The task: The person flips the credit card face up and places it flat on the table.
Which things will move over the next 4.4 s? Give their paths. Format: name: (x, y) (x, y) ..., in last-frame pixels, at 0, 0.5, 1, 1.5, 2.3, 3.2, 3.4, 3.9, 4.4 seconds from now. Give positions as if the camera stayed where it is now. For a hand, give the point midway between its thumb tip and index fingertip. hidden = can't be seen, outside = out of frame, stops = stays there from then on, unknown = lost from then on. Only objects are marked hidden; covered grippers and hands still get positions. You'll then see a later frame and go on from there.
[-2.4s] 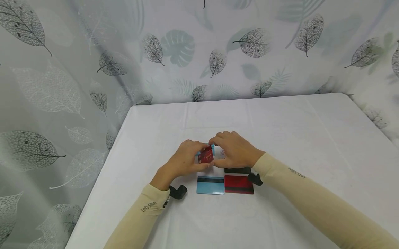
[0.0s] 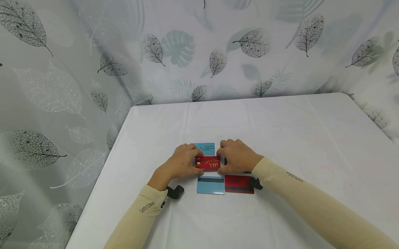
red VIP card: (208, 163) (223, 162) stops
black VIP card: (226, 163) (226, 163) (226, 163) (226, 163) (248, 164) (248, 164) (248, 164) (243, 164) (240, 162)
left hand: (205, 165) (207, 164) (222, 162) (229, 164) stops
right hand: (219, 164) (222, 164) (231, 162) (238, 163) (240, 164) (242, 165) (243, 165) (241, 163) (239, 164)

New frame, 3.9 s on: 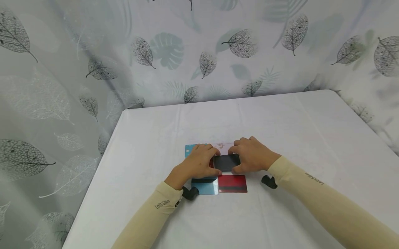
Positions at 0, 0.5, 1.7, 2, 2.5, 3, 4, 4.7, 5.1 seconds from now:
black VIP card: (227, 163) (224, 162) (222, 159) (222, 158) (221, 156) (223, 154) (221, 155) (220, 156) (220, 158)
left hand: (222, 165) (221, 163) (222, 159) (223, 158) (224, 157) (223, 155) (225, 159) (222, 160) (222, 160)
right hand: (233, 163) (231, 163) (227, 162) (226, 162) (224, 161) (225, 157) (224, 156) (228, 154) (232, 157)

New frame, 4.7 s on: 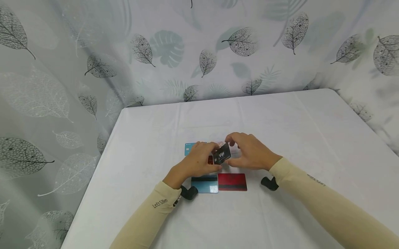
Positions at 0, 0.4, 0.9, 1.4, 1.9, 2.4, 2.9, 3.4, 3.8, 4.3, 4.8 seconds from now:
black VIP card: (221, 154) (222, 156) (226, 159) (228, 161) (229, 162) (228, 166) (230, 162) stops
left hand: (222, 159) (222, 159) (222, 161) (222, 163) (221, 163) (217, 165) (207, 176) (203, 183) stops
right hand: (228, 152) (232, 155) (236, 159) (239, 162) (239, 163) (235, 164) (223, 171) (217, 179) (216, 181) (211, 184) (209, 184)

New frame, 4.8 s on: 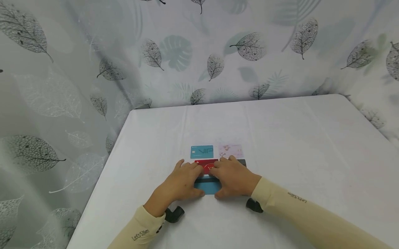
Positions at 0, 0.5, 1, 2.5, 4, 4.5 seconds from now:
blue VIP card: (208, 185) (208, 185) (206, 191) (208, 184) (206, 177) (205, 175)
left hand: (206, 186) (206, 185) (203, 178) (205, 186) (206, 179) (207, 177)

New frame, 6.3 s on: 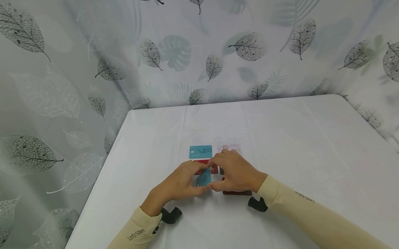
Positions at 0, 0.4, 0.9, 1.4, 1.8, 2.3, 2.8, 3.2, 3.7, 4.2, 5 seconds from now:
blue VIP card: (204, 178) (205, 179) (209, 180) (211, 181) (213, 182) (211, 182) (211, 183) (226, 182) stops
red VIP card: (236, 192) (236, 192) (236, 192) (236, 192) (236, 192) (236, 192) (236, 192) (236, 192) (236, 192) (245, 184) (244, 183)
left hand: (210, 179) (207, 181) (205, 184) (205, 185) (206, 186) (206, 185) (206, 186) (208, 185) (224, 184) (229, 187) (229, 187)
right hand: (211, 178) (216, 179) (218, 182) (219, 183) (220, 184) (220, 184) (220, 184) (223, 184) (232, 184) (237, 187) (238, 188)

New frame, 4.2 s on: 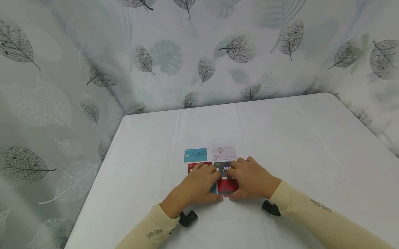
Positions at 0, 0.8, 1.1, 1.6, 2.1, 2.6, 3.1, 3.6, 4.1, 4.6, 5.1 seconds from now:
red VIP card: (228, 187) (227, 186) (226, 186) (224, 186) (223, 182) (221, 179) (219, 177) (220, 175) (223, 179) (227, 183) (229, 185)
left hand: (224, 189) (224, 189) (223, 189) (223, 187) (224, 181) (223, 184) stops
right hand: (231, 189) (232, 189) (232, 189) (229, 189) (229, 186) (227, 185) (224, 182) (224, 181) (227, 182) (232, 183) (233, 185)

